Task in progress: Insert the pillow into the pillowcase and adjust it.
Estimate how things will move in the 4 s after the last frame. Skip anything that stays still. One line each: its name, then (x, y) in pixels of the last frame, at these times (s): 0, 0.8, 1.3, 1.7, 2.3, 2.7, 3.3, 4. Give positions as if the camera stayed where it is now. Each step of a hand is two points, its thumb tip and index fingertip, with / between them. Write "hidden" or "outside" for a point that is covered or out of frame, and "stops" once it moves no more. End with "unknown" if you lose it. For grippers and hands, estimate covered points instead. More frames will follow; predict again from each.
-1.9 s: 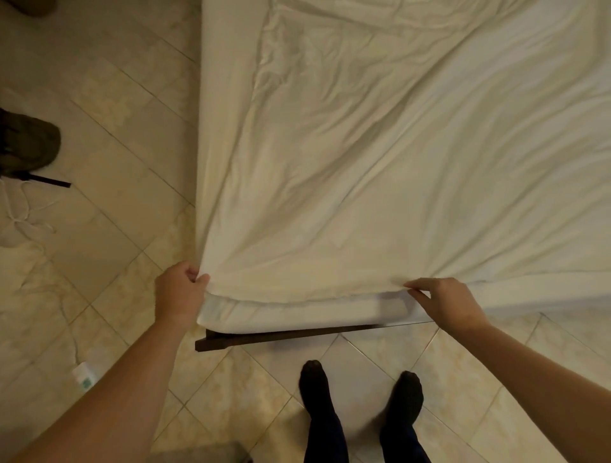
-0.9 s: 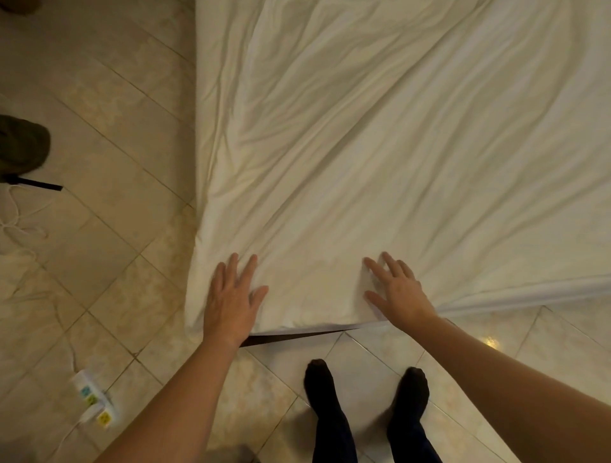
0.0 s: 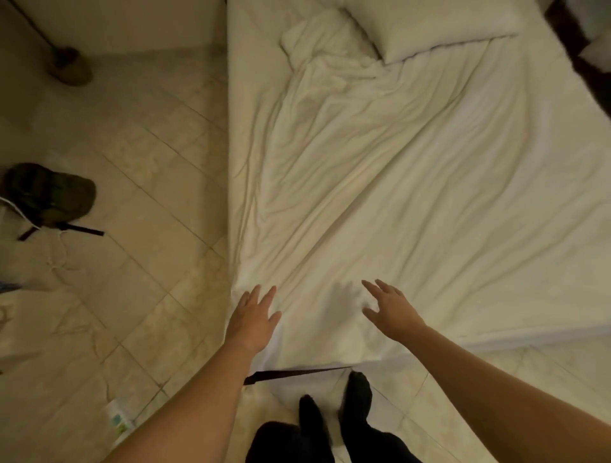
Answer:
white duvet: (430, 181) (430, 181) (430, 181) (430, 181) (430, 181) (430, 181) (407, 194) (400, 170)
left hand: (278, 307)/(271, 284) (207, 205)/(217, 185) (188, 135)/(203, 120) (159, 61)/(178, 52) (205, 6)/(219, 1) outside (332, 42)/(341, 44) (308, 11)/(312, 16)
right hand: (364, 308)/(366, 279) (294, 268)/(319, 246) (265, 213)/(293, 197) (227, 136)/(257, 126) (257, 75)/(282, 73) (272, 45)/(296, 48) (281, 75)/(298, 86) (276, 59)/(277, 60)

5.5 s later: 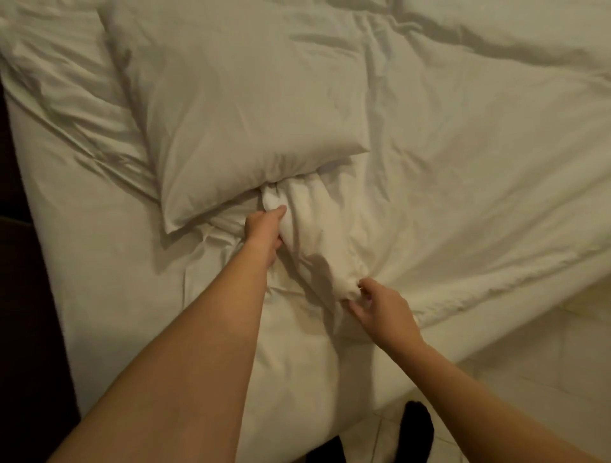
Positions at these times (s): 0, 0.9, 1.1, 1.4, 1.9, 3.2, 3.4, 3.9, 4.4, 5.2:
white duvet: (468, 134) (399, 138) (401, 142) (390, 142) (367, 147) (341, 216) (368, 217) (375, 210) (370, 219) (385, 198)
left hand: (286, 207)/(284, 211) (183, 347)/(179, 356) (172, 324)/(194, 330) (186, 302)/(197, 299) (183, 274)/(207, 286) outside outside outside outside outside
right hand: (344, 303)/(355, 293) (357, 370)/(363, 382) (363, 364)/(373, 377) (352, 349)/(351, 345) (345, 353)/(343, 354) (358, 380)/(362, 391) (364, 396)/(367, 404) (382, 441)/(380, 425) (370, 411)/(364, 391) outside

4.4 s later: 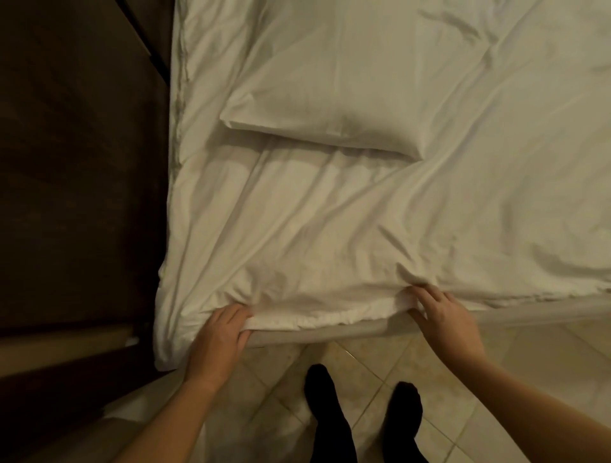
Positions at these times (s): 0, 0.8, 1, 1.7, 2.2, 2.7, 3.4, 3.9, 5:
white duvet: (492, 124) (518, 102) (513, 93) (464, 94) (458, 93) (520, 107) stops
left hand: (249, 333)/(249, 322) (248, 369)/(252, 371) (224, 310)/(228, 304) (174, 161)/(170, 155) (163, 160)/(171, 161) (197, 169)/(189, 150) (228, 225)/(219, 198) (339, 234)/(338, 207) (469, 223)/(452, 203)
right hand: (414, 315)/(413, 298) (432, 361)/(435, 369) (424, 348)/(418, 335) (345, 244)/(356, 207) (327, 253)/(335, 214) (330, 252)/(340, 215) (354, 274)/(360, 237) (447, 257)/(456, 233) outside

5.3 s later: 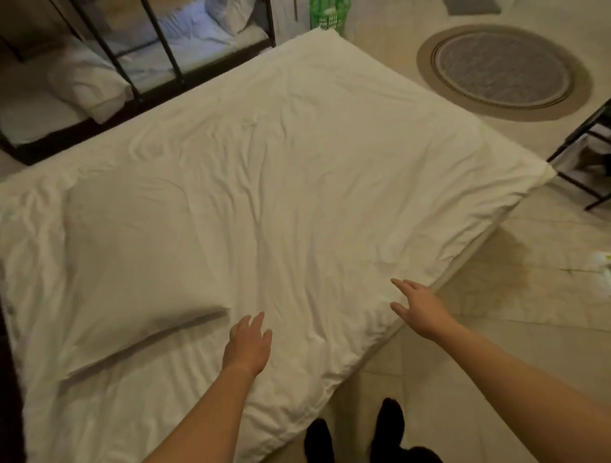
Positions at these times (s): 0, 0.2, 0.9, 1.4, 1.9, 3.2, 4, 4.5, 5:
white duvet: (282, 210) (282, 210) (282, 210) (282, 210) (282, 210) (282, 210) (400, 84) (393, 77) (404, 113)
left hand: (268, 327)/(261, 311) (279, 320)/(271, 305) (322, 326)/(308, 306) (392, 254)/(375, 239) (466, 170)/(451, 163) (472, 100)/(458, 97) (432, 90)/(426, 89) (415, 98)/(409, 86) (397, 79)/(387, 66)
right hand: (392, 304)/(395, 278) (406, 300)/(409, 275) (465, 291)/(458, 260) (531, 244)/(524, 217) (586, 182)/(584, 167) (536, 152)/(536, 152) (519, 148)/(520, 149) (522, 145)/(520, 145) (521, 134)/(520, 133)

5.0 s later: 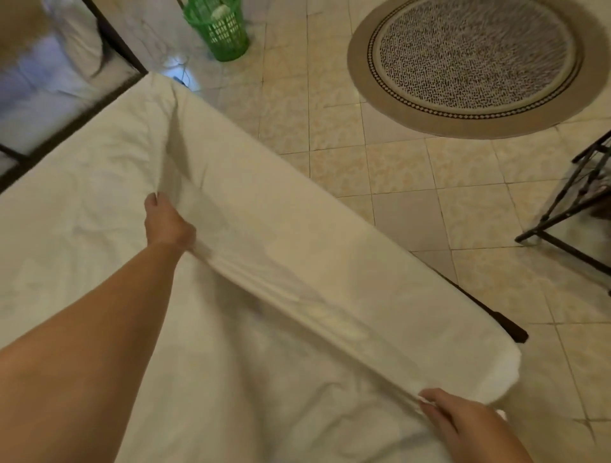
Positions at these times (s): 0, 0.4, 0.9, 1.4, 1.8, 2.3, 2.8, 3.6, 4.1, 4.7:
white duvet: (181, 325) (150, 383) (95, 418) (44, 447) outside outside outside outside stops
left hand: (184, 228)/(163, 202) (79, 313)/(64, 290) outside outside outside outside outside outside outside outside
right hand: (419, 392)/(414, 392) outside outside outside outside outside outside outside outside outside

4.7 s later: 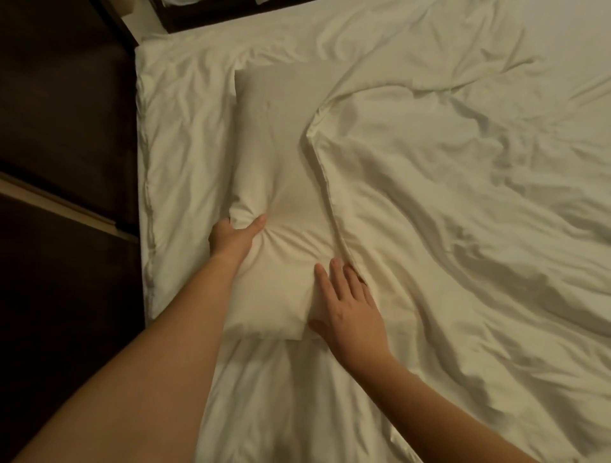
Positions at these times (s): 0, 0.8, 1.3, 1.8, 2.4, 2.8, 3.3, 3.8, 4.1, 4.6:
white pillow: (286, 200) (248, 274) (258, 272) (260, 275) (406, 297) (593, 289) outside outside outside outside
left hand: (266, 215)/(246, 220) (162, 325)/(152, 327) (158, 273)/(149, 280) (172, 279)/(163, 276) (399, 300)/(369, 288) outside outside outside outside outside
right hand: (311, 321)/(324, 265) (303, 313)/(327, 274) (295, 268)/(318, 255) (296, 269)/(313, 245) outside outside outside outside outside outside

